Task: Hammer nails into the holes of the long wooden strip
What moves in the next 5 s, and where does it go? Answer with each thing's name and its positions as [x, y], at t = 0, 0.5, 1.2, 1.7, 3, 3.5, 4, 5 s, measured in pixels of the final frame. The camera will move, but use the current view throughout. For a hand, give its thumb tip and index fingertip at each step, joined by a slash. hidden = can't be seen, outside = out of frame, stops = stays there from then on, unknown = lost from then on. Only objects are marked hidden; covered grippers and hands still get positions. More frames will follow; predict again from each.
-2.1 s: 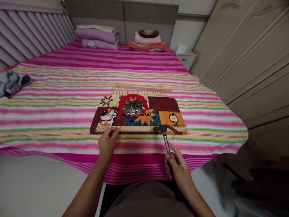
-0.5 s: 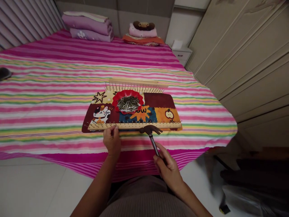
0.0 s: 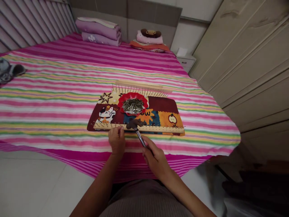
claw hammer: [142, 142] [135, 130] [155, 143] [191, 148] [189, 150] [188, 148] [192, 147] [189, 150]
long wooden strip with holes: [139, 128] [139, 128] [139, 128] [135, 127] [137, 128] [132, 128] stops
left hand: [121, 128]/[122, 128] [122, 128]/[123, 129] [120, 131]/[120, 130] [134, 134]/[137, 131] [144, 129]/[146, 128] [136, 125]/[136, 125] [129, 111]/[130, 112] [121, 115]/[121, 112]
right hand: [144, 148]/[140, 136] [137, 139]/[132, 124] [156, 148]/[154, 137] [188, 145]/[195, 137] [186, 149]/[190, 141] [185, 146]/[190, 139] [189, 145]/[193, 140] [186, 148]/[190, 140]

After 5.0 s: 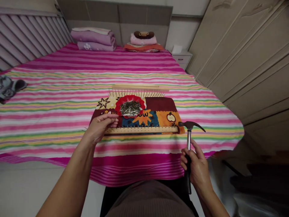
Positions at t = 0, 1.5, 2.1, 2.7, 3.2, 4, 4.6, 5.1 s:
claw hammer: [189, 148] [179, 149] [129, 140] [125, 144] [159, 146] [167, 147] [164, 148] [164, 149]
metal nail: [117, 119] [115, 130] [117, 130] [117, 132] hidden hidden hidden hidden
metal nail: hidden hidden hidden hidden hidden hidden [123, 107] [115, 115]
left hand: [117, 120]/[117, 117] [115, 131]/[115, 131] [117, 131]/[118, 131] [116, 132]/[118, 134] [114, 131]/[114, 129] [127, 114]/[127, 115] [124, 108]/[122, 109] [116, 116]/[115, 113]
right hand: [185, 146]/[190, 138] [177, 150]/[180, 138] [131, 146]/[124, 133] [129, 148]/[120, 134] [159, 152]/[158, 141] [168, 152]/[167, 142] [166, 154]/[163, 144] [164, 156]/[162, 145]

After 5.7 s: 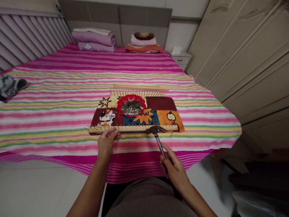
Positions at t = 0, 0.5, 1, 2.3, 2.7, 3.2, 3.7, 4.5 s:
claw hammer: [161, 149] [157, 147] [153, 145] [160, 140] [166, 140] [167, 142] [163, 144] [160, 147]
metal nail: hidden hidden hidden hidden hidden [128, 108] [124, 107] [116, 129]
left hand: [118, 130]/[115, 129] [120, 128]/[120, 129] [121, 128]/[122, 129] [118, 129]/[119, 128] [127, 113]/[130, 113] [128, 112]/[128, 113] [126, 107]/[123, 105] [117, 130]/[114, 129]

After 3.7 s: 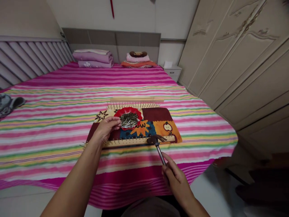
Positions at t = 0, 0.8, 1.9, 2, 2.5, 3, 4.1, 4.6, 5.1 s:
claw hammer: [162, 158] [159, 161] [158, 163] [157, 163] [154, 164] [133, 153] [170, 156] [170, 155] [167, 157]
metal nail: [120, 121] [113, 144] [121, 141] [121, 141] [121, 141] [122, 142] hidden hidden hidden
left hand: [122, 121]/[119, 119] [113, 146]/[111, 144] [121, 142]/[121, 143] [121, 142]/[121, 143] [122, 142]/[122, 144] [122, 144]/[124, 145] [121, 128]/[122, 127] [124, 125]/[124, 126] [125, 124]/[122, 122]
right hand: [164, 165]/[160, 153] [160, 167]/[157, 155] [159, 170]/[155, 156] [158, 170]/[155, 157] [156, 170]/[152, 157] [136, 158]/[128, 146] [171, 159]/[170, 150] [171, 158]/[169, 151] [169, 161]/[167, 152]

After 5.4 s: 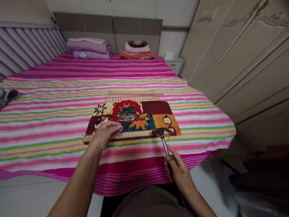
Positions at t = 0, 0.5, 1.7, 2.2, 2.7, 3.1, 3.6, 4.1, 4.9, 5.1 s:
claw hammer: [166, 151] [164, 152] [160, 153] [137, 143] [136, 145] [157, 147] [164, 148] [164, 149] [163, 152] [163, 153]
metal nail: [121, 126] [121, 136] [123, 134] [125, 133] [124, 134] hidden hidden hidden hidden hidden
metal nail: hidden hidden hidden hidden hidden hidden hidden [122, 114] [124, 134] [125, 134]
left hand: [122, 126]/[119, 125] [122, 136]/[121, 137] [124, 135]/[124, 136] [124, 136]/[126, 136] [125, 136]/[127, 137] [123, 137]/[123, 136] [122, 119]/[123, 121] [121, 117]/[120, 119] [125, 133]/[123, 134] [126, 134]/[125, 134]
right hand: [166, 154]/[165, 144] [165, 155]/[163, 145] [161, 159]/[159, 149] [140, 150]/[134, 137] [140, 150]/[132, 138] [160, 155]/[156, 142] [167, 155]/[164, 144] [167, 156]/[163, 145] [166, 158]/[162, 147] [165, 159]/[161, 148]

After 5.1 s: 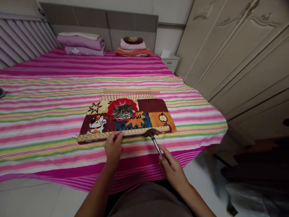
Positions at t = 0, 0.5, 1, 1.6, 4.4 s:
claw hammer: [158, 150] [157, 151] [155, 151] [153, 153] [174, 137]
long wooden strip with holes: [124, 133] [124, 133] [124, 133] [124, 133] [112, 135]
left hand: [122, 133]/[121, 133] [123, 134]/[123, 134] [123, 134]/[122, 133] [123, 133]/[123, 133] [68, 140]/[61, 134]
right hand: [160, 156]/[157, 145] [160, 157]/[155, 145] [158, 158]/[154, 147] [155, 160]/[150, 148] [170, 135]/[171, 134]

